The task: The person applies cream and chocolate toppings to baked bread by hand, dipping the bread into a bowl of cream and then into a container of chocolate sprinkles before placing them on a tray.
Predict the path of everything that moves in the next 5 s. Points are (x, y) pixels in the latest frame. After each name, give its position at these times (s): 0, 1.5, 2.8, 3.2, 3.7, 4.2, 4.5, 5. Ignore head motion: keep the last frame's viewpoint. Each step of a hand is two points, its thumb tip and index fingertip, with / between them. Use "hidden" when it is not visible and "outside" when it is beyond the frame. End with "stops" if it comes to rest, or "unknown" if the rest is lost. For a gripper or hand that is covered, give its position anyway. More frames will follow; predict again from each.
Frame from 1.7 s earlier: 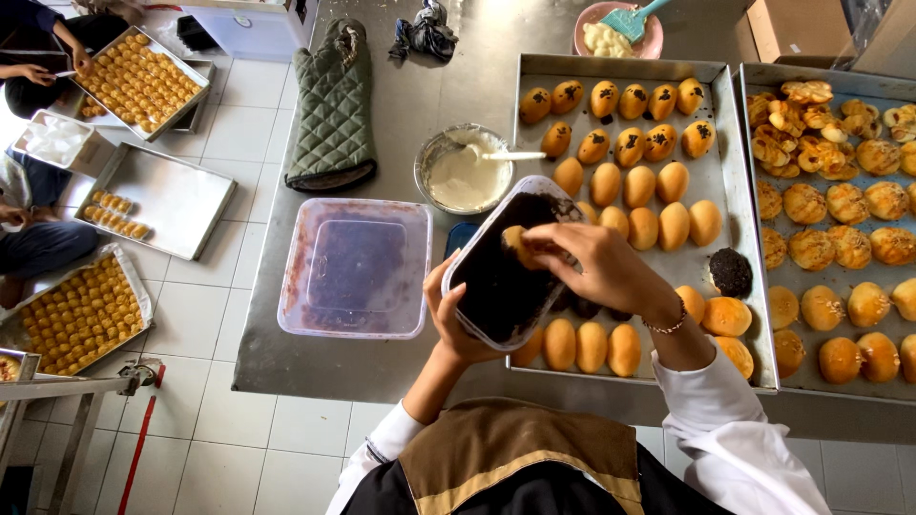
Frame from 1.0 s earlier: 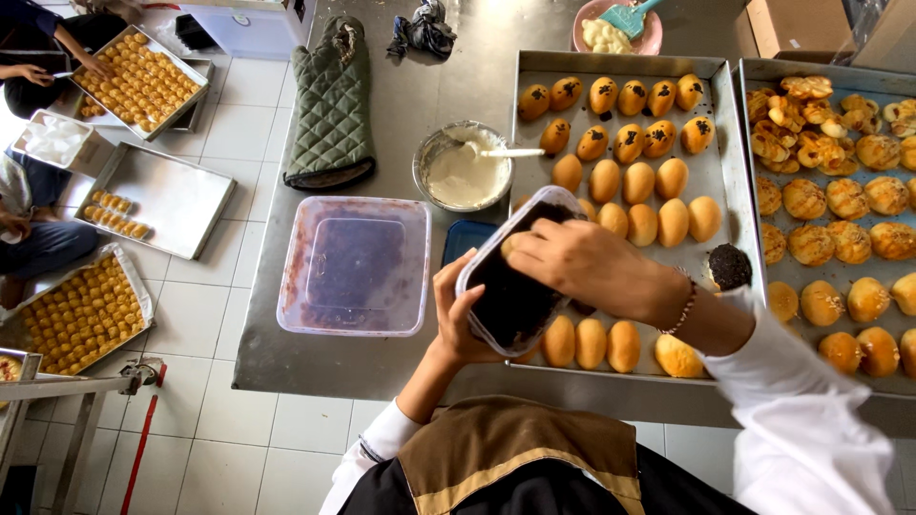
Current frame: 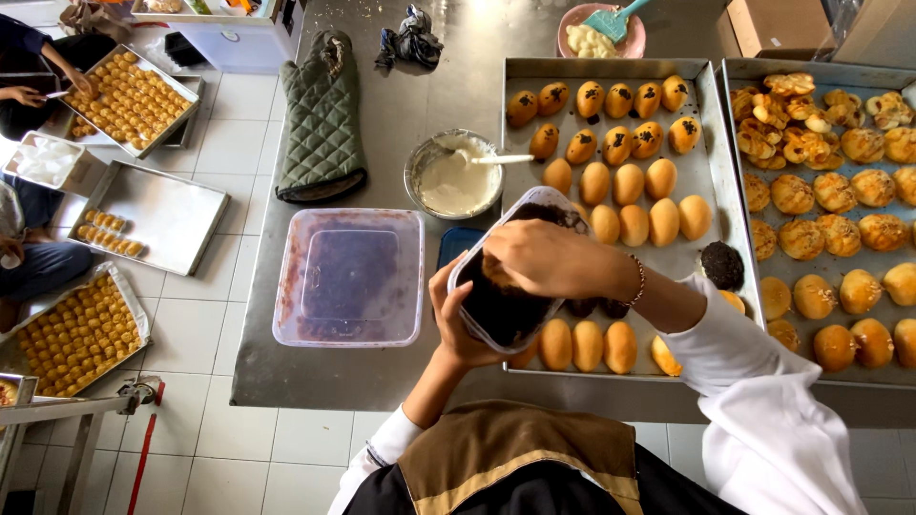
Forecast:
clear tub of chocolate sprinkles: (515, 275) (499, 268) (475, 262) (499, 279) (480, 261) (499, 290) (487, 271) (489, 273)
oval bun with chocolate coating: (499, 267) (651, 287) stops
left hand: (531, 332)/(466, 284) (511, 335)/(430, 285) (436, 263)/(478, 224) (431, 263)/(476, 230) (422, 251)/(477, 227) (445, 260)/(493, 238) (435, 264)/(480, 235) (422, 248)/(477, 225)
right hand: (505, 271)/(504, 260) (678, 265)/(696, 252) (634, 295)/(622, 226) (684, 287)/(688, 229) (708, 291)/(729, 244) (702, 289)/(727, 241) (694, 288)/(724, 238) (659, 270)/(698, 228)

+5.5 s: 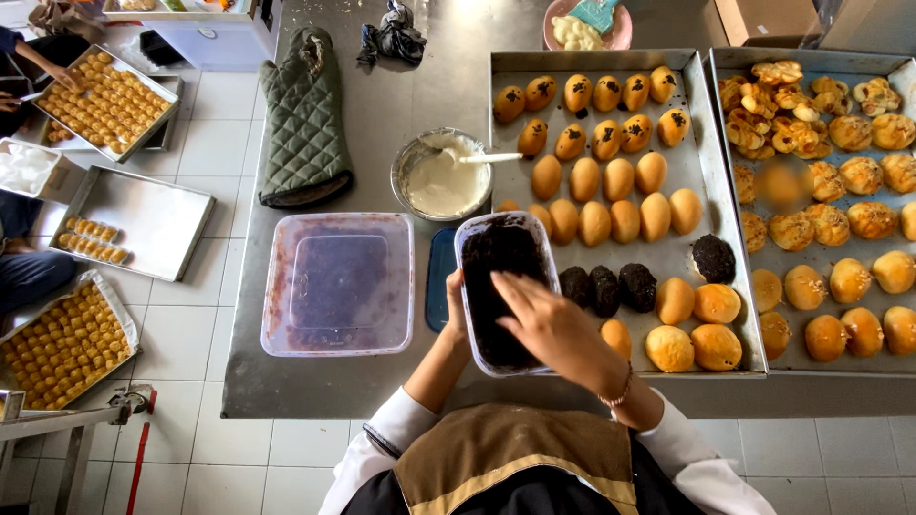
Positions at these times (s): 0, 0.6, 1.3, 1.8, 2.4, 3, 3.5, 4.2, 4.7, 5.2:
clear tub of chocolate sprinkles: (507, 293) (504, 294) (516, 299) (515, 298) (508, 297) (501, 297) (469, 286) (457, 280) stops
left hand: (457, 269)/(498, 249) (455, 270)/(501, 253) (466, 271)/(506, 261) (466, 272)/(503, 264) (461, 272)/(503, 258) (455, 271)/(494, 259) (426, 263)/(456, 253) (422, 262)/(404, 240) (438, 269)/(432, 244) (487, 282)/(493, 250)
right hand: (497, 316)/(490, 270) (504, 324)/(502, 307) (512, 272)/(519, 258) (492, 297)/(490, 252) (504, 306)/(504, 279) (500, 291)/(483, 251) (495, 281)/(507, 272) (481, 291)/(490, 261) (663, 298)/(687, 274) (642, 310)/(676, 285)

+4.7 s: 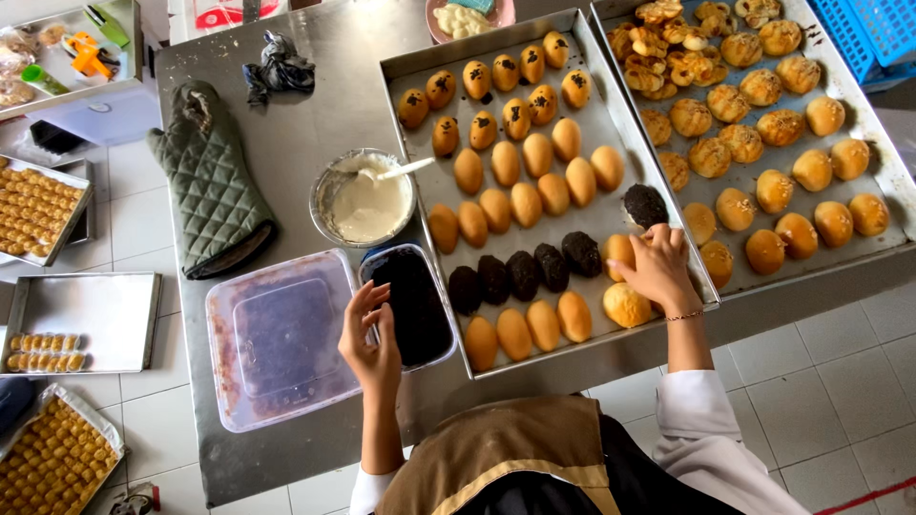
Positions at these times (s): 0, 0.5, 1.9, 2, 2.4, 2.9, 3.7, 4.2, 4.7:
oval golden bun: (481, 342) (481, 342) (429, 341) (415, 341) (379, 343) (385, 325) (347, 315) (305, 149) (328, 152)
oval golden bun: (618, 256) (611, 250) (490, 246) (440, 227) (351, 202) (354, 201) (359, 198) (320, 140) (336, 137)
left hand: (380, 305)/(366, 282) (432, 303)/(427, 271) (435, 333)/(434, 312) (399, 334)/(408, 313) (352, 343)/(374, 313) (362, 332)/(380, 306) (340, 327)/(332, 297) (319, 171)/(286, 145) (326, 153)/(323, 144)
right hand: (614, 259)/(630, 229) (599, 274)/(624, 242) (505, 252)/(508, 225) (446, 238)/(454, 211) (364, 216)/(368, 191) (373, 202)/(376, 199) (368, 194)/(379, 196) (361, 135)/(352, 129) (363, 132)/(367, 129)

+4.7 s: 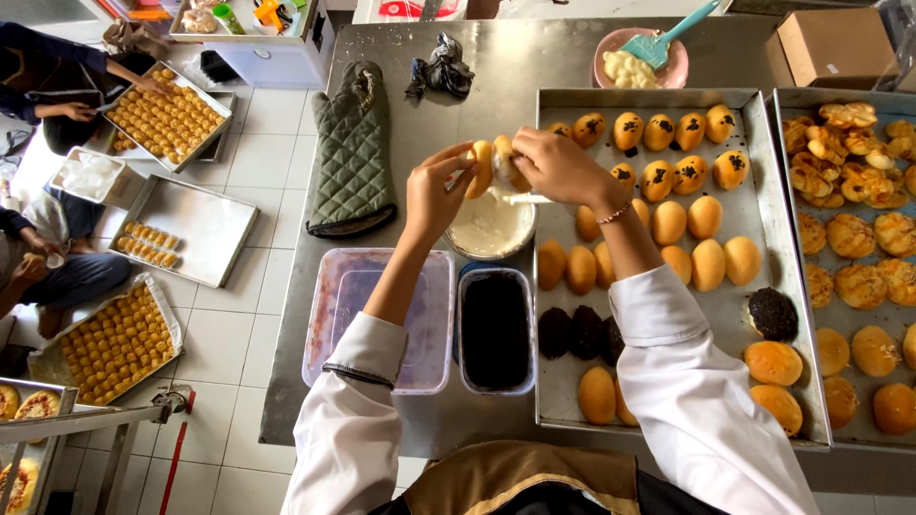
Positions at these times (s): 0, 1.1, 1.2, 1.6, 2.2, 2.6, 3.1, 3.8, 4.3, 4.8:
oval golden bun: (478, 167) (458, 156) (460, 159) (467, 168) (464, 154) (468, 175) (452, 149) (472, 172) (457, 176) (431, 168)
oval golden bun: (507, 163) (495, 158) (497, 160) (494, 162) (499, 157) (507, 130) (485, 166) (505, 161) (518, 162) (473, 208)
left hand: (475, 167)/(476, 158) (446, 157)/(448, 158) (447, 158)/(447, 159) (461, 170)/(462, 160) (447, 149)/(448, 150) (447, 163)/(448, 162) (437, 147)/(439, 148) (462, 190)/(468, 178) (454, 185)/(454, 177) (422, 173)/(420, 172)
right hand: (517, 159)/(521, 157) (511, 163)/(510, 165) (516, 163)/(506, 159) (504, 157)/(506, 156) (501, 174)/(505, 170) (530, 134)/(520, 123) (492, 177)/(496, 175) (521, 171)/(514, 172) (535, 172)/(522, 170) (478, 209)/(482, 211)

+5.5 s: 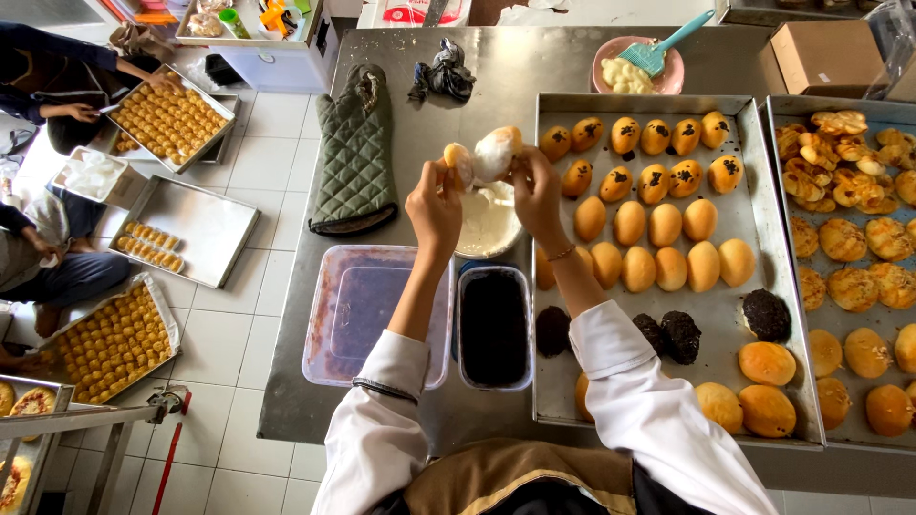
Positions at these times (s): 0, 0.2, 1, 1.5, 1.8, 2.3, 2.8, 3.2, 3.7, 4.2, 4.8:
oval golden bun: (458, 164) (453, 162) (454, 151) (454, 152) (449, 146) (447, 152) (450, 148) (430, 144) (463, 154) (462, 157) (450, 164)
oval golden bun: (497, 153) (483, 162) (487, 149) (498, 142) (479, 155) (491, 155) (487, 159) (494, 167) (502, 145) (513, 143) (491, 157)
left hand: (450, 170)/(447, 169) (447, 166)/(444, 169) (458, 175)/(458, 155) (446, 155)/(442, 156) (445, 149)/(441, 159) (428, 150)/(425, 151) (434, 146)/(433, 148) (411, 146)/(412, 150) (449, 157)/(446, 156) (444, 159)/(442, 157) (430, 157)/(430, 160)
right hand: (513, 161)/(503, 155) (498, 174)/(497, 167) (503, 147)/(502, 154) (521, 152)/(511, 144) (490, 166)/(492, 165) (508, 161)/(504, 154) (498, 168)/(500, 170) (511, 173)/(505, 166) (519, 152)/(513, 155) (532, 150)/(522, 147) (507, 162)/(507, 162)

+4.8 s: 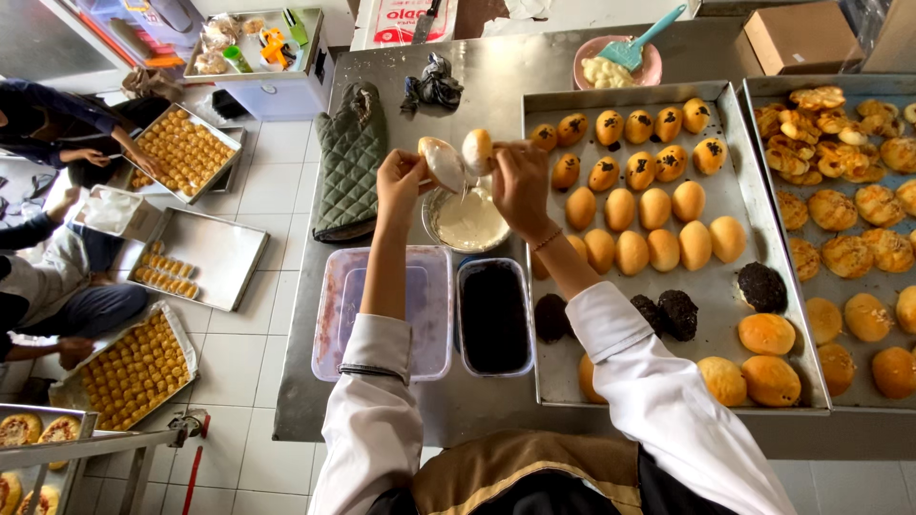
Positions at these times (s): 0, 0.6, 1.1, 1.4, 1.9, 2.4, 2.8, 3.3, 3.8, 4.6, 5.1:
oval golden bun: (441, 163) (404, 153) (422, 188) (439, 190) (465, 204) (454, 235) (453, 270) (503, 322) (504, 328) (503, 324) hidden
oval golden bun: (478, 150) (469, 189) (495, 165) (491, 169) (479, 173) (498, 173) (494, 227) (489, 282) stops
left hand: (420, 157)/(421, 160) (385, 159)/(387, 163) (403, 197)/(406, 196) (419, 195)/(422, 196) (447, 206)/(452, 204) (439, 220)/(441, 221) (434, 259)/(436, 260) (513, 346)/(516, 331) (474, 345)/(470, 344) (470, 350)/(460, 340) (467, 347)/(459, 342)
right hand: (494, 155)/(494, 155) (482, 192)/(482, 188) (509, 172)/(496, 158) (512, 175)/(497, 167) (493, 179)/(499, 180) (520, 174)/(509, 170) (480, 287)/(485, 282) (526, 262)/(520, 260) (501, 353)/(504, 345) (499, 351)/(492, 339) (496, 333)/(490, 332)

